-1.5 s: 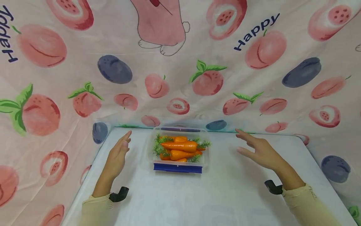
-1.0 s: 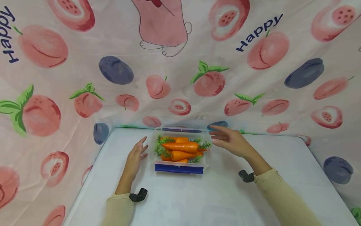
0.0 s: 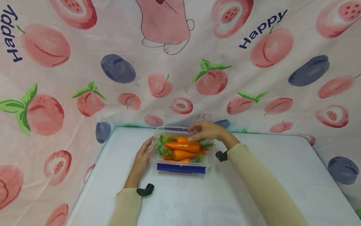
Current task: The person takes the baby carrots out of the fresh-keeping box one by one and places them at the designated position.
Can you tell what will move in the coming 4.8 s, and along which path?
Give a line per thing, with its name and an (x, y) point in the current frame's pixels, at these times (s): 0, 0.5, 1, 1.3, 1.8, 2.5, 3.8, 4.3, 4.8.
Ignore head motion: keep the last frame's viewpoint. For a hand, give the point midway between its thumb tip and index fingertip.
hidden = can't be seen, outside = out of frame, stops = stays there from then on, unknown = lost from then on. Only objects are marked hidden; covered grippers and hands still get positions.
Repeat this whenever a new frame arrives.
orange toy carrot: (186, 146) (186, 146) (185, 146) (184, 146) (184, 145) (187, 142) (208, 130) (218, 136) (224, 139)
right hand: (189, 136) (190, 142) (190, 145) (190, 146) (190, 144) (194, 140) (217, 124) (224, 124) (230, 125)

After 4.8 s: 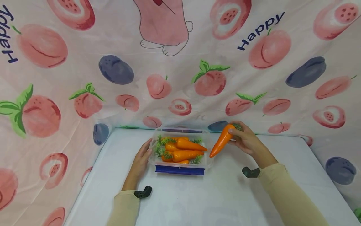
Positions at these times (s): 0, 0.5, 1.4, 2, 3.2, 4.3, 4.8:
orange toy carrot: (223, 140) (226, 143) (222, 151) (220, 151) (221, 151) (217, 151) (217, 151)
right hand: (229, 126) (233, 129) (224, 136) (222, 137) (223, 139) (224, 136) (217, 133)

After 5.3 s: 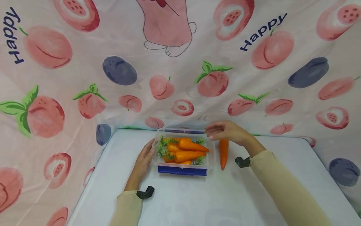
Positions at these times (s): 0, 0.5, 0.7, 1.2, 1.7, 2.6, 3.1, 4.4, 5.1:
orange toy carrot: (189, 156) (189, 156) (189, 156) (189, 156) (189, 155) (189, 157) (189, 155) (192, 144) (196, 142)
right hand: (208, 134) (197, 138) (193, 141) (184, 148) (177, 153) (178, 155) (177, 152) (187, 130) (194, 125)

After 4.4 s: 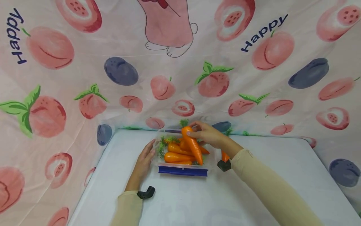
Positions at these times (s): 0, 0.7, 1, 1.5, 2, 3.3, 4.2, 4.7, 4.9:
orange toy carrot: (192, 144) (196, 142) (200, 141) (211, 140) (225, 144) (243, 148) (243, 152) (240, 152) (237, 154)
right hand: (188, 130) (195, 126) (199, 125) (212, 123) (226, 123) (245, 132) (244, 139) (240, 138) (239, 140)

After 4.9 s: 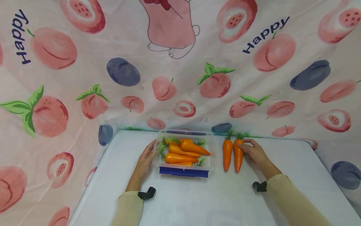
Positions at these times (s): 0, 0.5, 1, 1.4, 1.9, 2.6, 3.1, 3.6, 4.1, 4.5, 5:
right hand: (240, 142) (240, 143) (239, 143) (238, 143) (238, 142) (244, 140) (240, 137) (227, 137) (212, 136) (200, 135) (190, 137)

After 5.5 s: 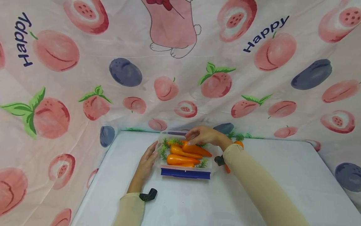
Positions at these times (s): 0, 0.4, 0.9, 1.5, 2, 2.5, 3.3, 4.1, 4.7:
orange toy carrot: (196, 149) (196, 149) (196, 148) (194, 148) (194, 147) (196, 144) (207, 139) (225, 138) (239, 141)
right hand: (187, 140) (185, 143) (186, 145) (184, 144) (182, 140) (186, 135) (199, 127) (219, 124) (234, 124)

